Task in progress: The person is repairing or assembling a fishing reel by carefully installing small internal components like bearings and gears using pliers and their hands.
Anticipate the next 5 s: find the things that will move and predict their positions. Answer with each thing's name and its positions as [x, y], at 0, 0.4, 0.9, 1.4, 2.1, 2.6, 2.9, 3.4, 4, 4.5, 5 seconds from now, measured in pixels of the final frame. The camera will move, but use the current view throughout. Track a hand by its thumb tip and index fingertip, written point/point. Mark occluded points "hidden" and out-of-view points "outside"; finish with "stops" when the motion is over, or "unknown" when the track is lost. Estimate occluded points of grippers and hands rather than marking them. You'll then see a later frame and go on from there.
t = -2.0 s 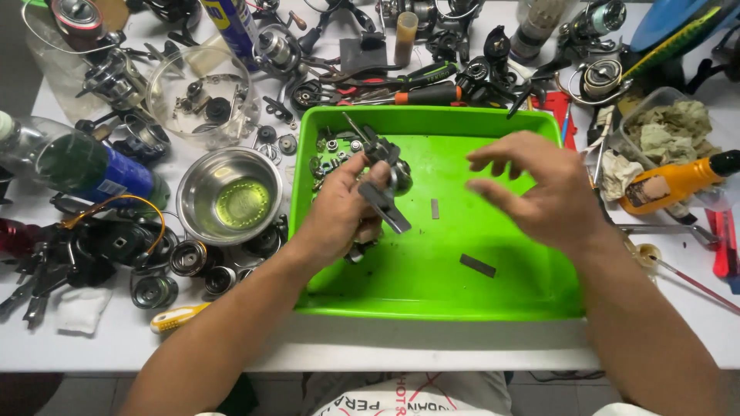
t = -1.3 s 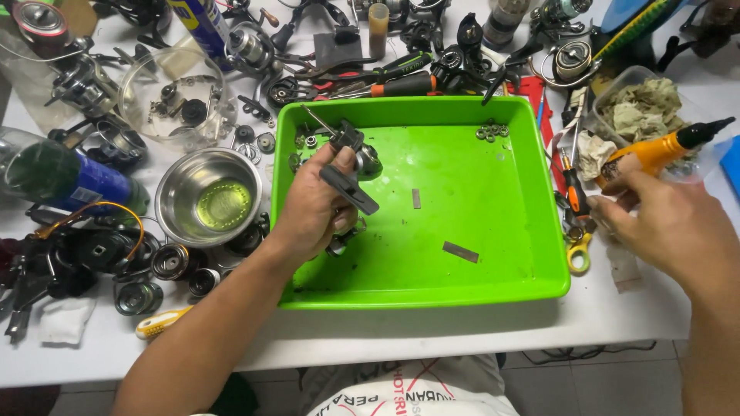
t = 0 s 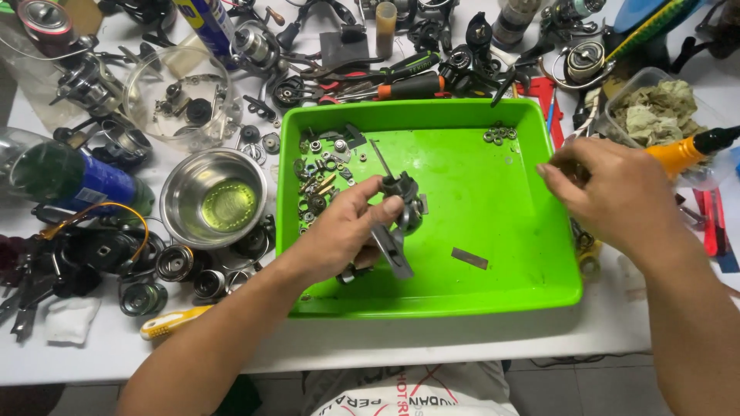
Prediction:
dark grey spinning reel body with crank handle: [399, 206] [417, 227] [373, 202] [364, 212] [325, 176] [305, 159] [308, 160] [312, 164] [329, 182] [336, 189] [357, 208]
green and black long-nose pliers: [401, 67] [401, 67] [401, 67] [401, 67] [401, 67] hidden hidden hidden [392, 61] [404, 51] [408, 140]
left hand: [397, 204]/[407, 207] [413, 234]/[422, 228] [352, 188]/[390, 210] [348, 194]/[391, 206] [300, 163]/[348, 159] [276, 152]/[326, 147] [279, 152]/[326, 147] [284, 156]/[332, 151] [301, 168]/[351, 164] [310, 172]/[359, 171] [336, 188]/[379, 189]
right hand: [542, 175]/[554, 173] [425, 127]/[416, 105] [352, 78]/[357, 64] [371, 76]/[368, 66] [441, 70]/[432, 57] [392, 76]/[385, 61] [359, 89]/[348, 86] [353, 83]/[359, 86] [378, 53]/[378, 55] [428, 25]/[428, 11] [406, 118]/[398, 92]

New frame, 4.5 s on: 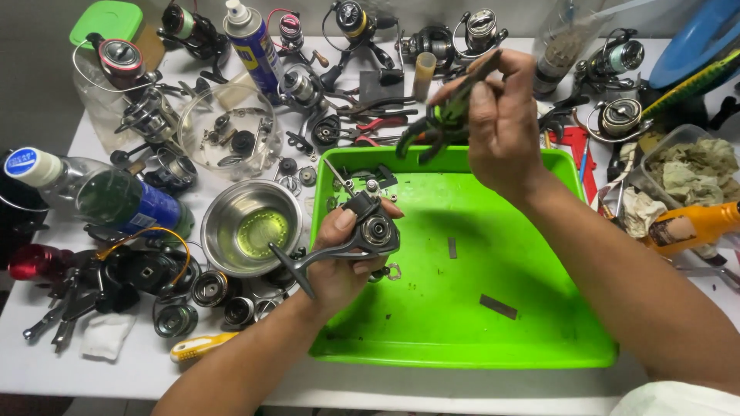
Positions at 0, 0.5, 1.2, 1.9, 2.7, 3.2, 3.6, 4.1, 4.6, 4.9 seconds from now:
dark grey spinning reel body with crank handle: [373, 231] [393, 252] [400, 266] [392, 247] [397, 242] [377, 220] [401, 248] [394, 235] [386, 229] [382, 224]
green and black long-nose pliers: [451, 110] [450, 192] [481, 195] [500, 227] [510, 228] [513, 134] [432, 109] [440, 111] [449, 113] [449, 113]
left hand: [352, 214]/[396, 215] [376, 232]/[415, 233] [388, 245]/[418, 261] [375, 229]/[414, 205] [389, 224]/[413, 226] [360, 197]/[396, 221] [402, 229]/[407, 242] [386, 211]/[393, 238] [375, 203]/[386, 235] [371, 202]/[381, 235]
right hand: [475, 87]/[475, 74] [449, 172]/[441, 144] [470, 217]/[450, 195] [535, 215]/[480, 207] [534, 217]/[476, 198] [529, 124]/[535, 120] [429, 127]/[434, 94] [375, 99]/[382, 89] [349, 106]/[362, 88] [360, 110]/[371, 108]

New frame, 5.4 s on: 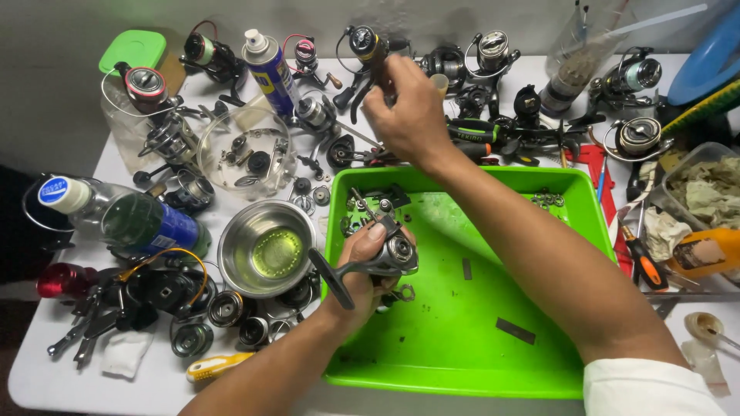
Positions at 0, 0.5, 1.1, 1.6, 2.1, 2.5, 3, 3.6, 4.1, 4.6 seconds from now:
dark grey spinning reel body with crank handle: [394, 251] [414, 276] [415, 275] [418, 277] [456, 251] [471, 258] [476, 262] [480, 264] [488, 273] [488, 279]
small black-handled pliers: [383, 81] [488, 241] [486, 268] [483, 272] [519, 248] [532, 254] [536, 261] [541, 267] [550, 274] [552, 283]
left hand: [381, 230]/[407, 249] [406, 247]/[433, 268] [413, 247]/[431, 263] [419, 250]/[434, 270] [429, 265]/[440, 256] [439, 281]/[452, 260] [441, 286]/[455, 262] [439, 288]/[454, 262] [442, 287]/[456, 272] [439, 286]/[456, 272]
right hand: [372, 87]/[377, 95] [497, 268]/[474, 226] [493, 251]/[494, 248] [498, 251]/[501, 254] [514, 231]/[551, 247] [534, 245]/[562, 257] [536, 258]/[561, 264] [542, 270]/[565, 270] [547, 285]/[568, 279] [548, 292]/[570, 287]

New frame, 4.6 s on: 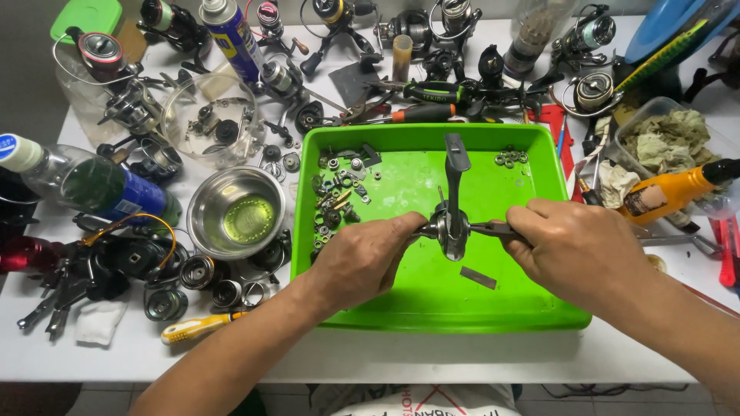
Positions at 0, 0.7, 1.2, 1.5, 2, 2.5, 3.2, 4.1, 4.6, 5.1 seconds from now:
dark grey spinning reel body with crank handle: [450, 228] [450, 232] [450, 233] [447, 228] [440, 217] [439, 229] [439, 242] [437, 248] [412, 232] [385, 230]
small black-handled pliers: [512, 231] [511, 236] [510, 239] [507, 228] [531, 203] [511, 191] [479, 191] [464, 197] [479, 180] [469, 230]
left hand: [405, 238]/[420, 223] [397, 229]/[420, 224] [414, 230]/[421, 223] [394, 231]/[419, 217] [409, 220]/[431, 208] [419, 222]/[437, 223] [422, 233]/[443, 228] [407, 233]/[435, 249] [403, 240]/[431, 219] [366, 235]/[412, 208]
right hand: [509, 241]/[528, 234] [507, 247]/[527, 242] [507, 249]/[526, 245] [501, 225]/[535, 230] [529, 216]/[541, 207] [473, 200]/[468, 191] [435, 209]/[437, 204] [431, 217]/[429, 201] [460, 192]/[425, 190] [435, 250]/[408, 235]

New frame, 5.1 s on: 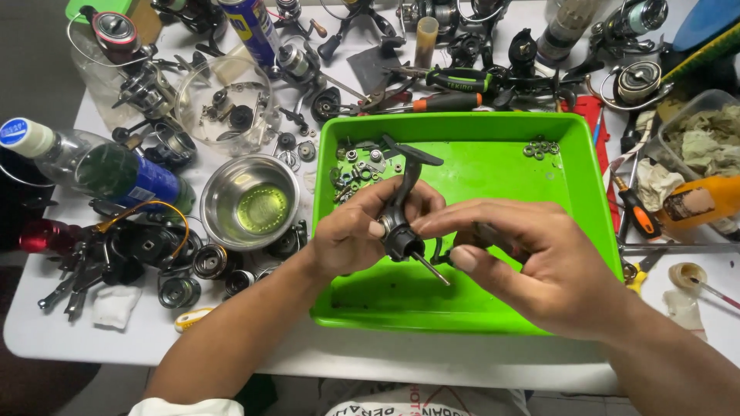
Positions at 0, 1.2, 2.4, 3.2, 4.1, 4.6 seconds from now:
dark grey spinning reel body with crank handle: [399, 229] [384, 229] [399, 218] stops
small black-handled pliers: [491, 236] [437, 222] [447, 203] stops
left hand: [379, 234]/[429, 206] [368, 228]/[388, 220] [378, 221]/[414, 190] [376, 224]/[414, 191] [376, 225]/[416, 191] [382, 219]/[410, 184]
right hand: [453, 256]/[424, 237] [425, 238]/[432, 233] [437, 219]/[445, 220] [434, 224]/[445, 224] stops

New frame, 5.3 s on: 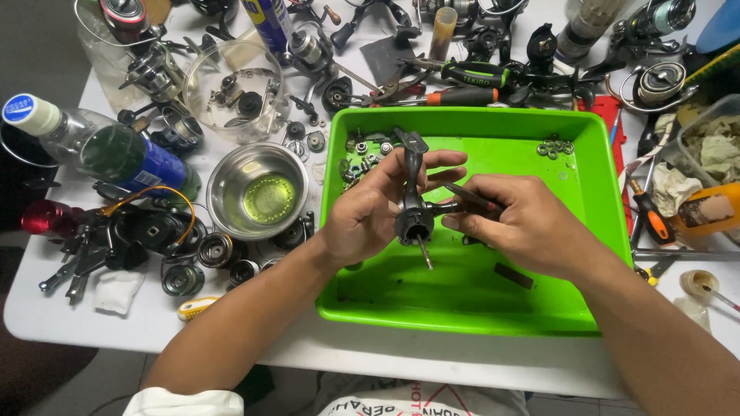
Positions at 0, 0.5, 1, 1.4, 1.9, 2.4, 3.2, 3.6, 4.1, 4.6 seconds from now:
dark grey spinning reel body with crank handle: [413, 220] [423, 193] [394, 168] [308, 123] [293, 136] [314, 168] [411, 209] [413, 211] stops
small black-handled pliers: [476, 201] [482, 196] [479, 197] [499, 200] [482, 225] stops
brass pinion gear: hidden hidden hidden hidden hidden hidden [487, 175] [490, 170] [467, 191] [451, 198]
left hand: [396, 218]/[430, 177] [406, 183]/[423, 131] [418, 181]/[425, 146] [345, 129]/[344, 104] [325, 141]/[322, 125] [345, 174]/[345, 153] [445, 222]/[448, 193] stops
right hand: [445, 224]/[459, 223] [458, 201]/[463, 218] [459, 192]/[453, 214] [495, 203]/[502, 186] [425, 187]/[420, 165] [379, 194]/[393, 173] [510, 175]/[511, 163] [511, 169]/[511, 155] [482, 192]/[483, 179] [464, 204]/[461, 189]

